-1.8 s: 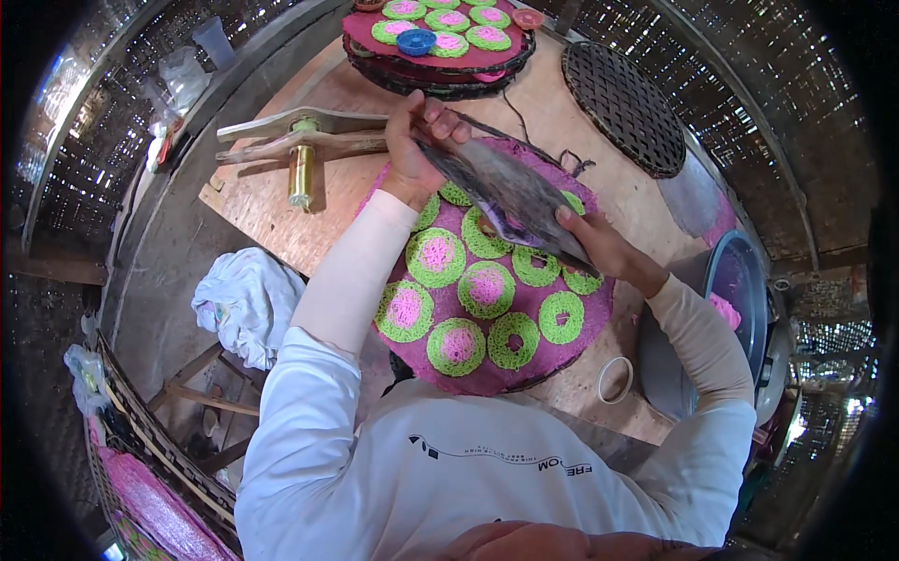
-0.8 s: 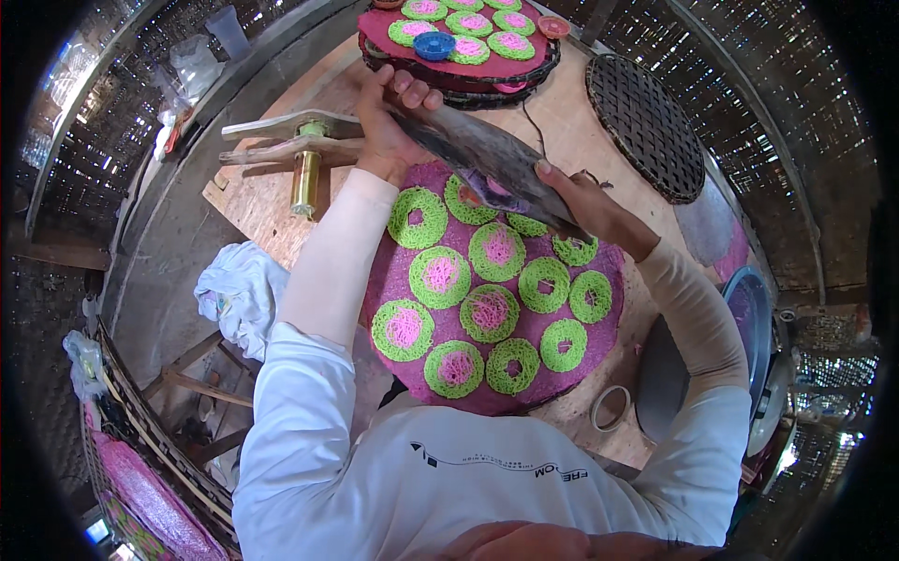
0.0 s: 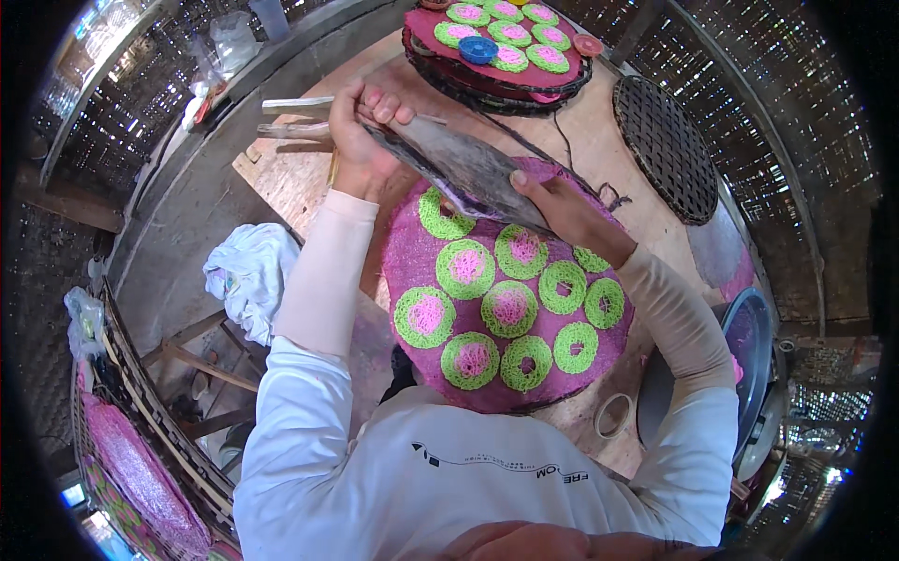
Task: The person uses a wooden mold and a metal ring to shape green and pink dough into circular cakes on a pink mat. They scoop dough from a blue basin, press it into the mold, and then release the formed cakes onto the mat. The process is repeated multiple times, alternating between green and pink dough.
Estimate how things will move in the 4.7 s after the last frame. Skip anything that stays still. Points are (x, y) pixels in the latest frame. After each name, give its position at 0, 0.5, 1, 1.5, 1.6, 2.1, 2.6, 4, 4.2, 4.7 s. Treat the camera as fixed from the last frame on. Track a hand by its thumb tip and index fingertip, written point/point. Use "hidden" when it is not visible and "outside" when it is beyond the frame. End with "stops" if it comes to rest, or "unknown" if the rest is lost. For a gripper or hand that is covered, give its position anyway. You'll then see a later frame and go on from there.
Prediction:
wooden dough press barrel half: (452, 194) (478, 176) (572, 203) (577, 188) (584, 190) (580, 275) (604, 269) (663, 463) (739, 457) (711, 434)
wooden dough press plunger half: (468, 163) (493, 147) (588, 181) (593, 168) (603, 169) (602, 255) (630, 249) (780, 446) (798, 412) (773, 380)
left hand: (355, 77)/(358, 107) (379, 41)/(394, 74) (536, 78)/(529, 103) (532, 59)/(529, 85) (541, 50)/(541, 80) (563, 143)/(554, 170) (566, 118)/(617, 146) (660, 477)/(691, 447) (771, 445)/(786, 400) (732, 415)/(748, 398)
right hand: (514, 179)/(512, 200) (545, 164)/(532, 203) (618, 203)/(613, 250) (621, 195)/(616, 240) (634, 199)/(622, 247) (628, 282)/(611, 328) (651, 281)/(630, 315) (809, 467)/(804, 465) (761, 377)/(748, 364) (701, 383)/(699, 382)

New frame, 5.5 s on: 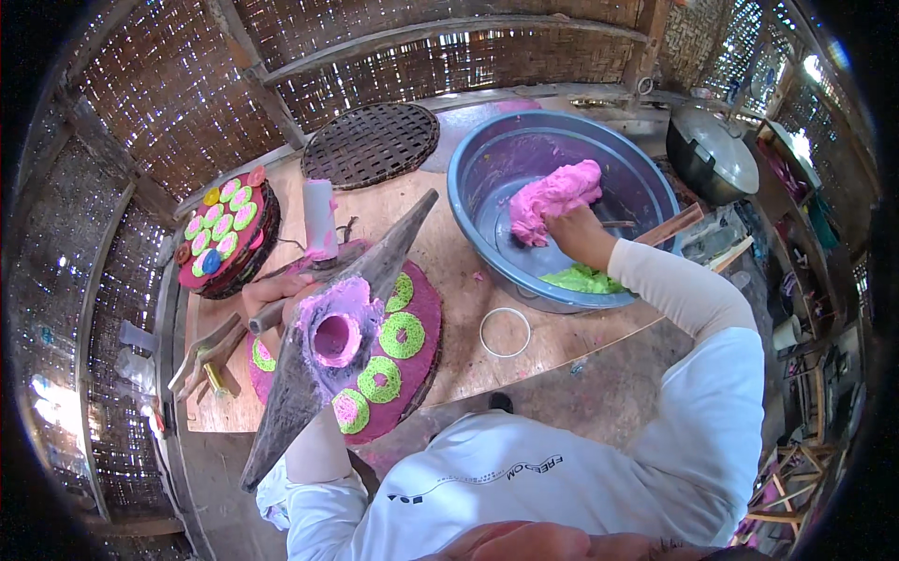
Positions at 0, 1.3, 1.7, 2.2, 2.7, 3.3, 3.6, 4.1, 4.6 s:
wooden dough press barrel half: (337, 334) (353, 253) (354, 244) (348, 249) (226, 285) (206, 345) (317, 365) (356, 431) (337, 366)
wooden dough press plunger half: (323, 252) (315, 219) (308, 218) (304, 219) (324, 260) (350, 398) (446, 336) (355, 415) (369, 312)
dough spatula: (615, 224) (430, 310) (416, 285) (429, 286) (627, 206) (588, 237) stops
left hand: (322, 302)/(292, 288) (375, 256)/(360, 228) (366, 215)/(326, 219) (368, 220)/(331, 217) (270, 273)/(239, 252) (258, 328)/(259, 304) (357, 360)/(347, 338) (399, 456)/(387, 419) (272, 349)/(291, 287)
right hand: (558, 234)/(561, 236) (520, 319)/(492, 291) (466, 299)/(459, 270) (479, 300)/(473, 273) (569, 201)/(572, 200) (387, 351)/(327, 420) (447, 323)/(422, 310) (368, 459)/(355, 390) (416, 355)/(410, 377)

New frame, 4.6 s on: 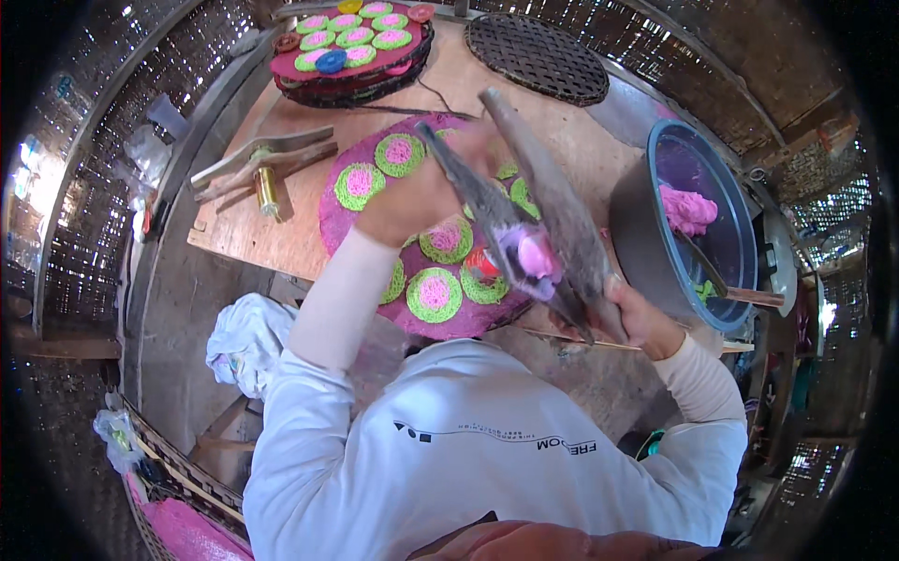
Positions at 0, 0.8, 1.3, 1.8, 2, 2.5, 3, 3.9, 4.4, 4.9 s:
wooden dough press barrel half: (514, 247) (489, 259) (513, 244) (549, 232) (548, 233) (560, 170) (546, 187) (508, 131) (508, 86) (584, 117)
wooden dough press plunger half: (559, 210) (509, 232) (540, 219) (565, 207) (565, 207) (581, 147) (561, 163) (515, 110) (522, 66) (564, 102)
left hand: (480, 189)/(514, 136) (418, 150)/(425, 173) (434, 89)/(461, 135) (491, 113)/(493, 135) (488, 117)/(490, 139) (489, 45)/(504, 72) (484, 86)/(490, 106) (431, 59)/(434, 78) outside/(445, 7) (295, 254)/(287, 249)
right hand: (602, 278)/(552, 293) (555, 263)/(553, 305) (583, 267)/(560, 277) (596, 227)/(581, 267) (592, 227)/(585, 273) (609, 175)/(590, 214) (585, 181)/(589, 232) (542, 120)/(558, 171) (555, 97)/(555, 133) (568, 130)/(601, 141)

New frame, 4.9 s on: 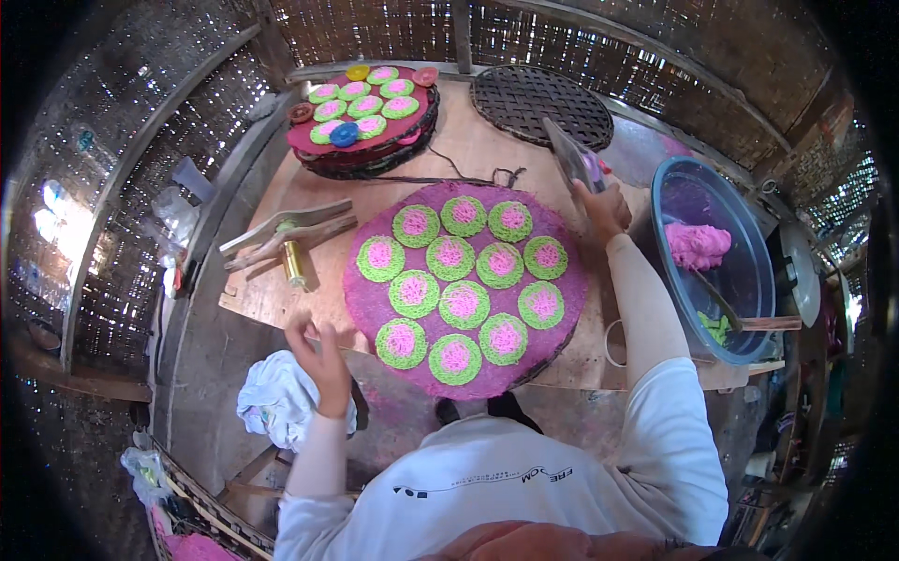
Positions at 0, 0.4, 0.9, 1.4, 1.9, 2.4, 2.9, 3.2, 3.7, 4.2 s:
wooden dough press plunger half: (569, 157) (580, 176) stops
tray with pink mat and dough cakes: (464, 288) (464, 284) (455, 294) (434, 237) (369, 81) (360, 102) stops
left hand: (323, 324)/(315, 319) (402, 385)/(414, 388) (385, 385)/(391, 369) (290, 324)/(307, 302) (291, 103)/(299, 110) (271, 134)/(266, 145) (318, 341)/(316, 345) (432, 417)/(412, 407) outside outside
right hand: (577, 184)/(610, 189) (554, 205)/(558, 206) (544, 226)/(541, 227) (565, 182)/(553, 184) (487, 68)/(484, 71) (472, 89)/(476, 94) (417, 214)/(421, 215) (375, 361)/(367, 361) (320, 518)/(320, 516) outside

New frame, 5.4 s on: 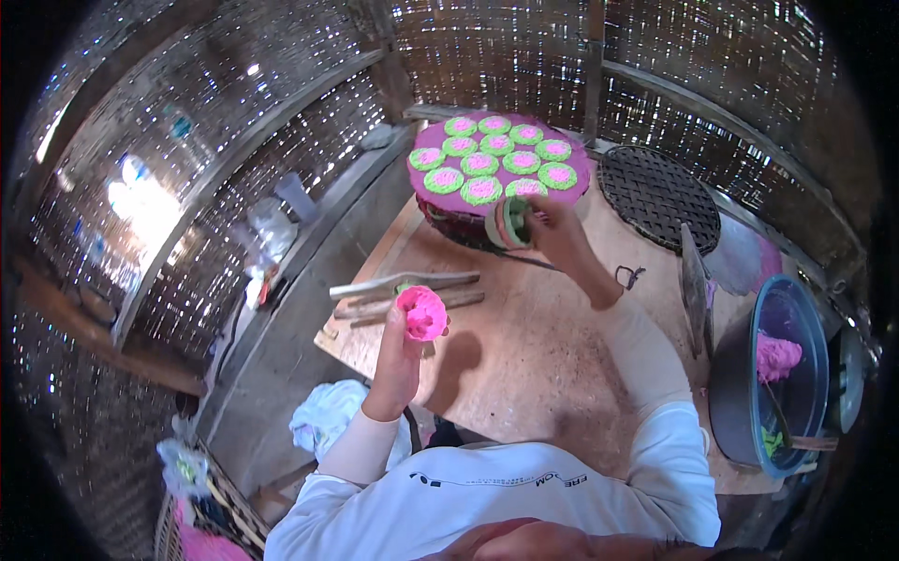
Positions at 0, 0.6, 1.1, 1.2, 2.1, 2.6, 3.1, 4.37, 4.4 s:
round woven bamboo tray: (657, 199) (657, 199) (657, 199) (657, 199) (657, 199) (657, 199) (661, 198) (655, 158) (651, 158)
small pink plastic cup: (420, 313) (362, 259) (333, 231) (331, 235) (344, 241) (433, 190) (579, 157) stops
small dark green plastic cup: (517, 222) (472, 191) (453, 123) (451, 130) (524, 113) stops
small red plastic cup: (503, 224) (466, 204) (451, 133) (448, 142) (438, 131) stops
small pale green plastic cup: (494, 227) (448, 204) (452, 192) stops
right hand: (515, 218)/(506, 208) (480, 187)/(477, 183) (463, 123)/(464, 119) (464, 128)/(463, 125) (465, 119)/(465, 115) (449, 176)/(445, 173) (617, 161)/(623, 169) (661, 186)/(666, 196) (659, 186)/(663, 196)

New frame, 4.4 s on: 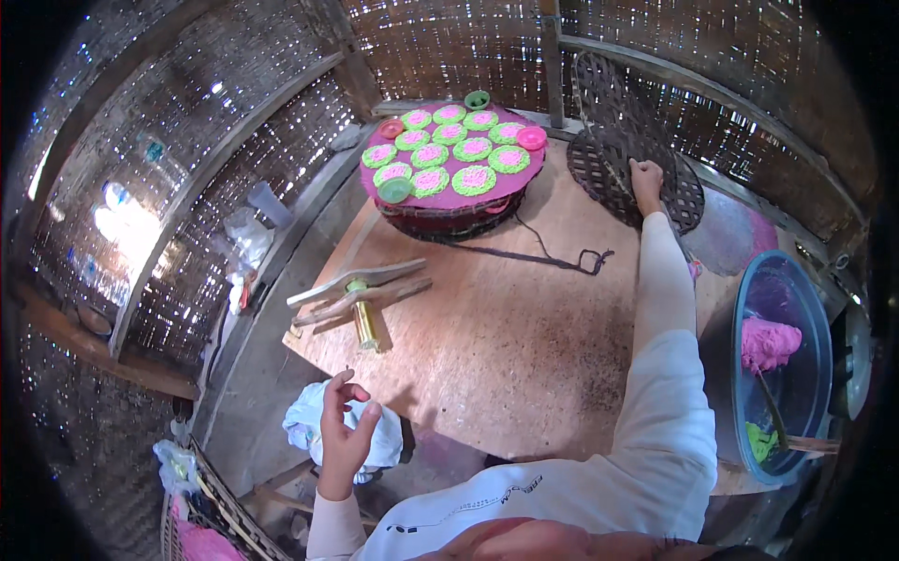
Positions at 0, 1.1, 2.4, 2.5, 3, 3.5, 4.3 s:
round woven bamboo tray: (621, 130) (523, 438) (443, 554) stops
left hand: (377, 407)/(352, 374) (388, 559)/(364, 545) outside outside unknown
right hand: (631, 160)/(638, 170) (560, 440)/(575, 429) outside/(367, 553) outside/(365, 554) outside/(376, 552) (396, 558)/(390, 548) (390, 553)/(384, 542)

